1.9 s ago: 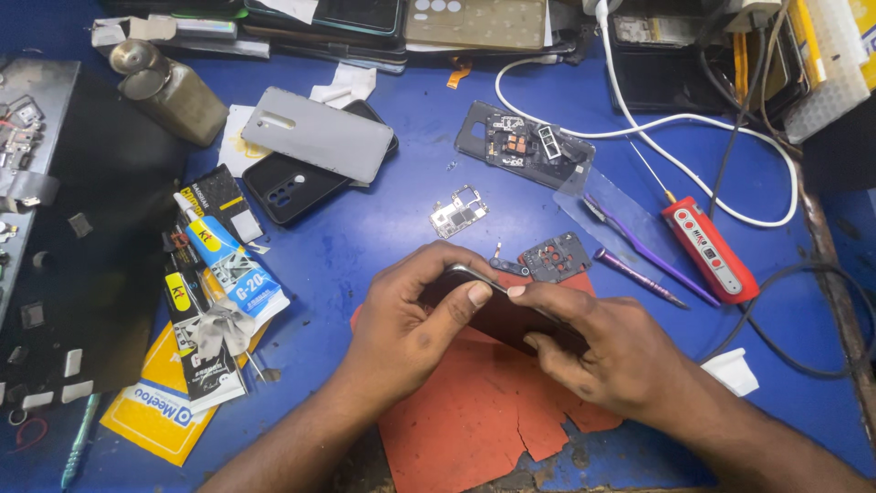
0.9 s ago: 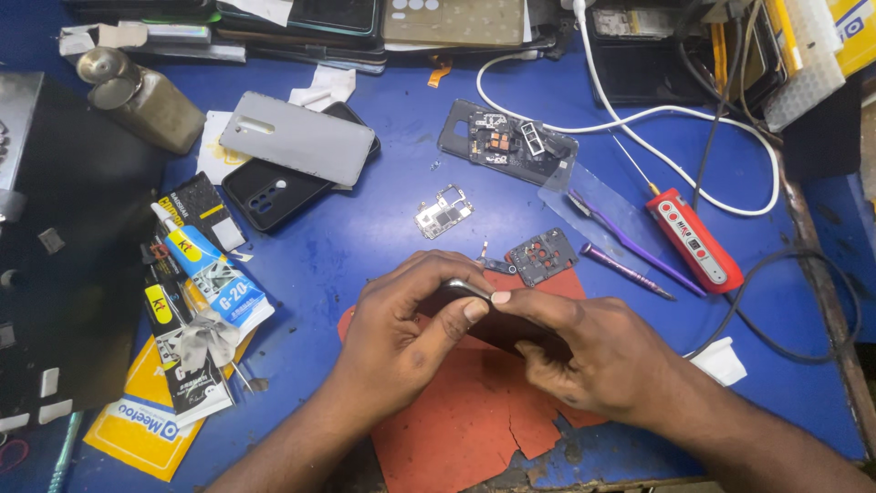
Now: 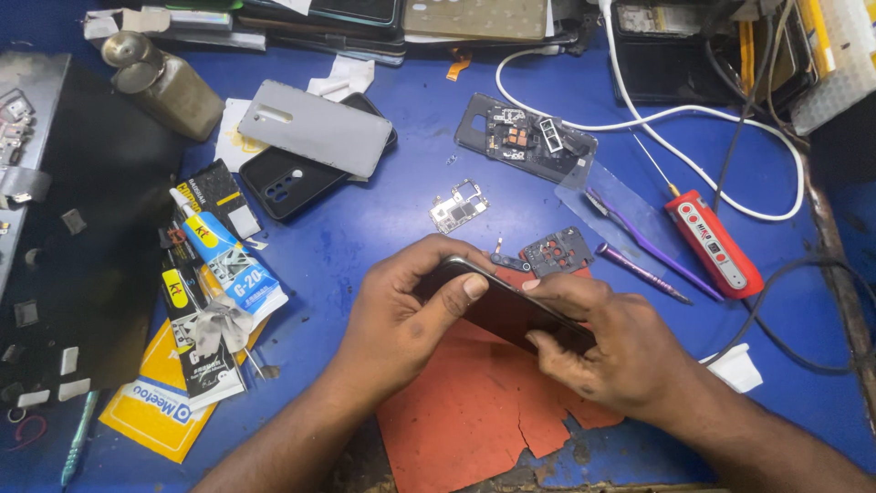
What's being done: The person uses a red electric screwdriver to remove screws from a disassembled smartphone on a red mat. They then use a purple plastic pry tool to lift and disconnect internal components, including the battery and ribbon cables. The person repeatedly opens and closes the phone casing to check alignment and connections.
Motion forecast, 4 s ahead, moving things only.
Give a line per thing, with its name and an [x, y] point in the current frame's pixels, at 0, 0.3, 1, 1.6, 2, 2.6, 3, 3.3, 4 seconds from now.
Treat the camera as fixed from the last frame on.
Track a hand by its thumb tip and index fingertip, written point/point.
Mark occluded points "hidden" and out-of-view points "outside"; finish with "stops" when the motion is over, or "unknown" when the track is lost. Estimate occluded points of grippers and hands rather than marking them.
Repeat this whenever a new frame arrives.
opened smartphone with exposed battery: [505, 308] [502, 311] [518, 307] [509, 281] [515, 278] [523, 281] [532, 290] [533, 291] [542, 294]
black charging cable: [810, 262] [810, 262] [810, 302] [798, 355] [835, 343] [818, 357] [809, 362] [811, 363] [836, 365]
left hand: [478, 283]/[483, 273] [474, 285]/[480, 273] [466, 339]/[479, 250] [485, 296]/[486, 239] [486, 295]/[488, 242] [496, 300]/[497, 247] [512, 312]/[513, 258] [517, 315]/[515, 261] [519, 321]/[518, 260]
right hand: [538, 342]/[547, 283] [530, 342]/[531, 291] [548, 371]/[532, 258] [533, 336]/[547, 250] [519, 350]/[538, 248] [552, 309]/[551, 284] [538, 311]/[539, 289] [532, 309]/[537, 287] [535, 312]/[545, 293]

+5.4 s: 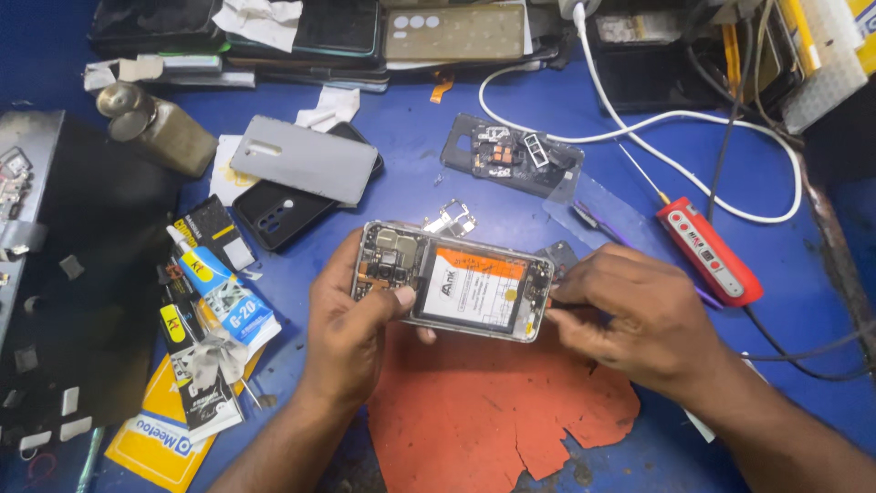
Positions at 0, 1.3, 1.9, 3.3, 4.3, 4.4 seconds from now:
opened smartphone with exposed battery: [453, 281] [506, 363] [486, 415] [513, 307] [511, 342] [514, 332]
black charging cable: [821, 351] [741, 259] stops
left hand: [404, 291]/[415, 242] [251, 230]/[252, 217] [282, 369]/[281, 343] [271, 234]/[297, 249] outside outside
right hand: [558, 323]/[563, 298] [547, 427]/[515, 296] [539, 462]/[475, 356] [538, 364]/[520, 259] [546, 360]/[510, 314] [549, 348]/[517, 312]

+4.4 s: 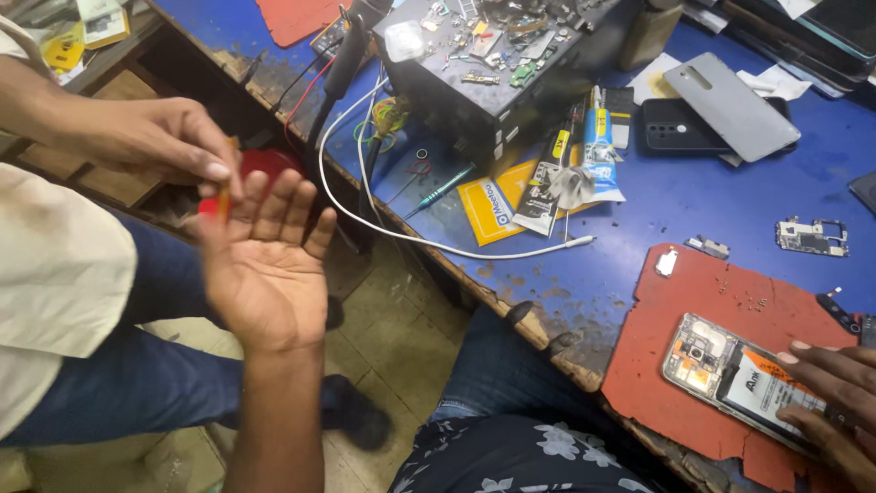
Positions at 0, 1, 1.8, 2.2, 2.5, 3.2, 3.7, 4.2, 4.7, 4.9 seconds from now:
opened smartphone with exposed battery: [753, 385] [782, 400] [782, 375] [766, 376] [766, 377] [763, 392] [738, 398] [785, 397] [813, 398] [800, 394]
orange ribbon cable: [226, 189] [811, 408] [772, 370] [772, 362] [772, 363] [779, 369] [771, 374] [831, 387] [841, 399] [826, 392]
left hand: [191, 230]/[258, 183] [751, 443]/[761, 462] [724, 397]/[753, 356] [728, 414]/[754, 361] [729, 417]/[754, 363] [728, 418]/[746, 372] [720, 425]/[717, 364] [728, 424]/[751, 365] [805, 455]/[854, 416] [808, 451]/[850, 417]
right hand: [787, 425]/[786, 370] [875, 386]/[844, 353] [785, 385]/[791, 390] [784, 385]/[786, 389] [782, 388]/[785, 392] [795, 384]/[797, 377] [799, 381]/[802, 376] [867, 377]/[857, 372] outside outside

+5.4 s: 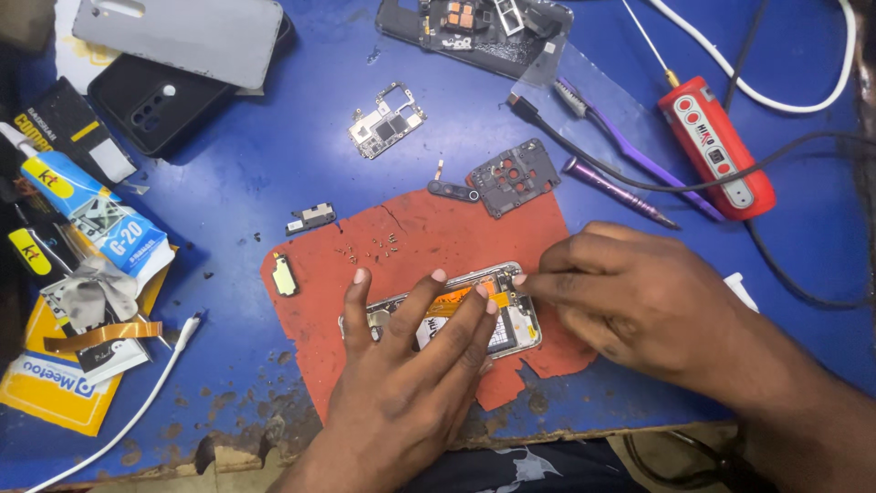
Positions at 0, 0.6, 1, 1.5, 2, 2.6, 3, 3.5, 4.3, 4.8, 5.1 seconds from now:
black charging cable: [821, 136] [821, 136] [821, 136] [821, 136] [821, 136] [821, 136] [776, 145] [796, 198] [808, 154] [799, 164] [792, 156]
left hand: [471, 366]/[483, 309] [473, 365]/[481, 310] [471, 363]/[472, 310] [353, 392]/[359, 361] [389, 402]/[389, 348] [391, 397]/[396, 347] [391, 396]/[390, 343] [394, 399]/[397, 351] [388, 399]/[349, 318] [398, 401]/[346, 324] [397, 397]/[344, 314]
right hand: [561, 312]/[528, 284] [542, 330]/[512, 303] [554, 335]/[520, 305] [552, 329]/[520, 304] [543, 331]/[514, 304] [599, 204]/[595, 192] [520, 130]/[509, 102] [598, 251]/[581, 217] [584, 306]/[552, 282] [562, 316]/[556, 284] [556, 320]/[549, 286]

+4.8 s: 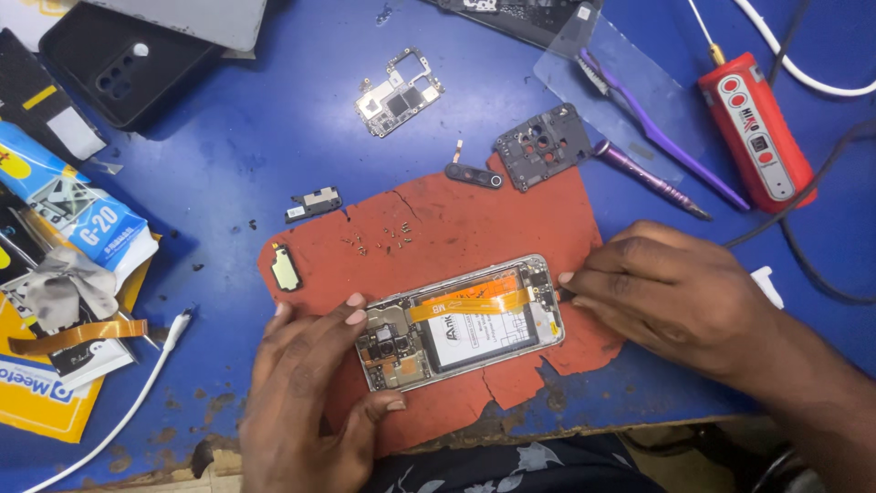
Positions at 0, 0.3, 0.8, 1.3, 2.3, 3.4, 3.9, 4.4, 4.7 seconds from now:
opened smartphone with exposed battery: [457, 323] [455, 323] [459, 323] [459, 328] [491, 234] [505, 210] [499, 196] [496, 190] [490, 189]
black charging cable: [838, 151] [831, 141] [827, 158] [787, 210] [867, 113] [860, 105] [873, 110] stops
left hand: [407, 398]/[352, 320] [406, 394]/[350, 310] [400, 395]/[360, 312] [410, 396]/[373, 324] [346, 174]/[410, 122] [389, 175]/[438, 150] [435, 222]/[443, 178] [429, 218]/[435, 180] [427, 218]/[438, 173]
right hand: [580, 309]/[574, 276] [572, 313]/[567, 277] [560, 334]/[533, 302] [566, 341]/[539, 294] [552, 267]/[520, 224] [562, 243]/[534, 211] [570, 234]/[535, 195] [574, 229]/[537, 181] [574, 229]/[537, 184]

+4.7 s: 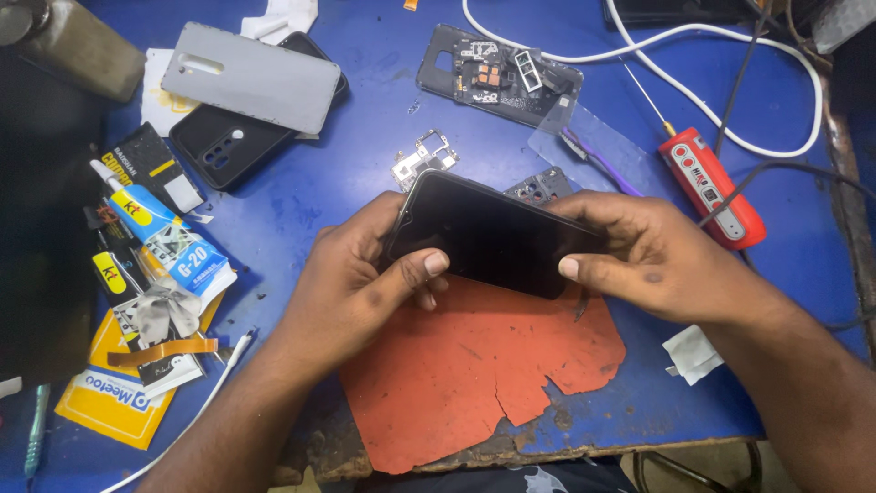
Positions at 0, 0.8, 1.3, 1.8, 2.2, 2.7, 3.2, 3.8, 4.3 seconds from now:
opened smartphone with exposed battery: [493, 236] [500, 239] [499, 240] [489, 246] [496, 247] [510, 258] stops
orange ribbon cable: hidden hidden hidden hidden [505, 215] [522, 228] [524, 229] [497, 233] [493, 237]
black charging cable: [791, 166] [790, 165] [790, 164] [782, 162] [770, 183] [766, 195] [764, 196] stops
left hand: [442, 256]/[451, 224] [446, 257]/[453, 221] [448, 260]/[451, 224] [451, 271]/[435, 182] [450, 316]/[439, 185] [455, 324]/[464, 198] [456, 322]/[467, 198] [458, 323]/[463, 197] [457, 329]/[466, 199]
right hand: [565, 268]/[534, 233] [563, 269]/[533, 232] [558, 271]/[533, 240] [557, 265]/[539, 231] [564, 276]/[534, 234] [545, 315]/[516, 241] [542, 314]/[516, 241] [529, 314]/[493, 292] [533, 318]/[499, 301]

